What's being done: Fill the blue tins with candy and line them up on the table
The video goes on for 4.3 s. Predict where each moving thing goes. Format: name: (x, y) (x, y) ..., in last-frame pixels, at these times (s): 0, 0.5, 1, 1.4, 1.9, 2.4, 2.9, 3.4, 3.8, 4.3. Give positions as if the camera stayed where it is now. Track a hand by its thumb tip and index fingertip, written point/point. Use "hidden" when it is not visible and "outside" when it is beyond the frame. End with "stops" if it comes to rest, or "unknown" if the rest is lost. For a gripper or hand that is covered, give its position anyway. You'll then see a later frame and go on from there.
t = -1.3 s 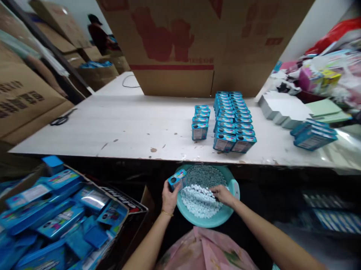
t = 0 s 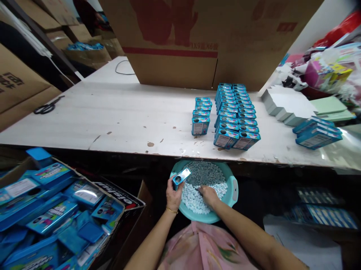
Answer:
metal scoop: hidden (205, 188) (199, 185) (203, 183) (202, 197) (200, 188) (213, 185) (214, 181) (211, 180) (223, 181)
blue candy tin: (181, 178) (184, 180) (191, 185) (181, 182) (179, 180) (192, 187) (188, 187) (192, 184) (190, 183) (200, 135)
left hand: (183, 183)/(177, 177) (185, 184)/(180, 177) (188, 190)/(188, 180) (182, 187)/(177, 180) (182, 185)/(176, 178) (189, 192)/(190, 182) (188, 193)/(186, 183) (194, 190)/(189, 181) (191, 188)/(187, 178) (195, 141)/(191, 131)

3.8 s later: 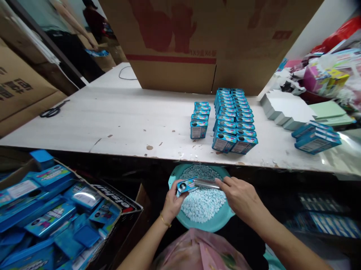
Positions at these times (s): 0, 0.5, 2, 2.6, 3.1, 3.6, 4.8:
metal scoop: (207, 184) (220, 185) (206, 198) (208, 181) (201, 203) (197, 209) (201, 192)
blue candy tin: (187, 187) (197, 139) stops
blue candy tin: hidden hidden hidden (173, 223) (174, 252) (170, 195) (193, 192)
left hand: (187, 192)/(185, 182) (193, 145)/(189, 135) (70, 232)/(61, 227) (171, 226)/(173, 203) outside/(186, 234) (170, 201)/(165, 190) (188, 198)/(191, 188)
right hand: (225, 189)/(215, 183) (240, 193)/(230, 184) (215, 198)/(211, 197) (215, 187)/(211, 188) (206, 205)/(202, 207) (210, 206)/(202, 206) (211, 192)/(211, 195)

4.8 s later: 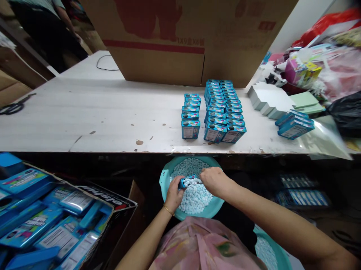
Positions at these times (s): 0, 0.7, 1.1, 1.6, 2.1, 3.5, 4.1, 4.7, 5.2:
metal scoop: (195, 181) (203, 173) (193, 194) (196, 187) (189, 184) (193, 185) (201, 179) (197, 195) (189, 186)
blue candy tin: (188, 182) (182, 183) (173, 183) (178, 180) (186, 183) (184, 185) (179, 186) (174, 183) (184, 185)
left hand: (183, 188)/(186, 179) (178, 188)/(178, 178) (174, 188)/(168, 180) (176, 185)/(173, 177) (179, 190)/(182, 179) (178, 191)/(180, 180) (175, 192)/(173, 183) (175, 188)/(170, 181) (177, 193)/(180, 181)
right hand: (205, 180)/(205, 183) (217, 175)/(209, 174) (197, 196)/(192, 197) (210, 188)/(201, 189) (200, 183)/(198, 186) (209, 184)/(201, 188) (212, 180)/(205, 179) (210, 194)/(202, 197) (203, 186)/(200, 189)

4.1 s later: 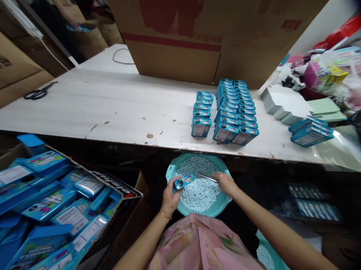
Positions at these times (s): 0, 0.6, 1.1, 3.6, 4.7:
metal scoop: (206, 178) (202, 193) (196, 182) (199, 193) (199, 179)
blue candy tin: (184, 181) (179, 179) (189, 181) (201, 134) (201, 134)
blue candy tin: hidden hidden hidden (91, 206) (190, 180)
left hand: (181, 187)/(180, 178) (180, 183)/(176, 176) (183, 188)/(186, 177) (81, 222)/(88, 200) (188, 187)/(191, 175)
right hand: (218, 180)/(210, 177) (215, 193)/(206, 195) (210, 184)/(206, 187) (204, 196)/(200, 200) (209, 179)/(207, 180)

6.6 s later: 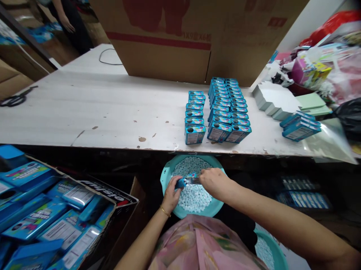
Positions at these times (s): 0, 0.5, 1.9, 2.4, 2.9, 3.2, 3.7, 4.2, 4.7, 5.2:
metal scoop: (193, 180) hidden (197, 179) (197, 191) (189, 185) (203, 176) (196, 195) (196, 196) (196, 184) (200, 179)
blue candy tin: (186, 181) (173, 180) (176, 182) (175, 180) (184, 185) (178, 184) (176, 185) (172, 184) (179, 184) (178, 184)
left hand: (180, 188)/(182, 178) (169, 188)/(164, 179) (172, 190)/(169, 181) (172, 188)/(167, 179) (177, 193)/(180, 182) (173, 193)/(173, 182) (168, 195)/(170, 184) (169, 192)/(166, 183) (173, 192)/(173, 182) (171, 194)/(173, 183)

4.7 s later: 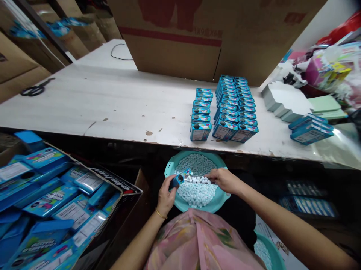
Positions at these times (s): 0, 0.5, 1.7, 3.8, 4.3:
metal scoop: (199, 180) (204, 174) (206, 181) hidden (202, 176)
blue candy tin: (200, 131) (200, 131) (197, 139) hidden hidden
left hand: (176, 186)/(176, 176) (174, 187)/(176, 177) (202, 142)/(187, 121) (88, 220)/(82, 207) (100, 196)/(93, 186)
right hand: (212, 181)/(205, 183) (220, 175)/(212, 176) (212, 156)/(204, 155) unknown

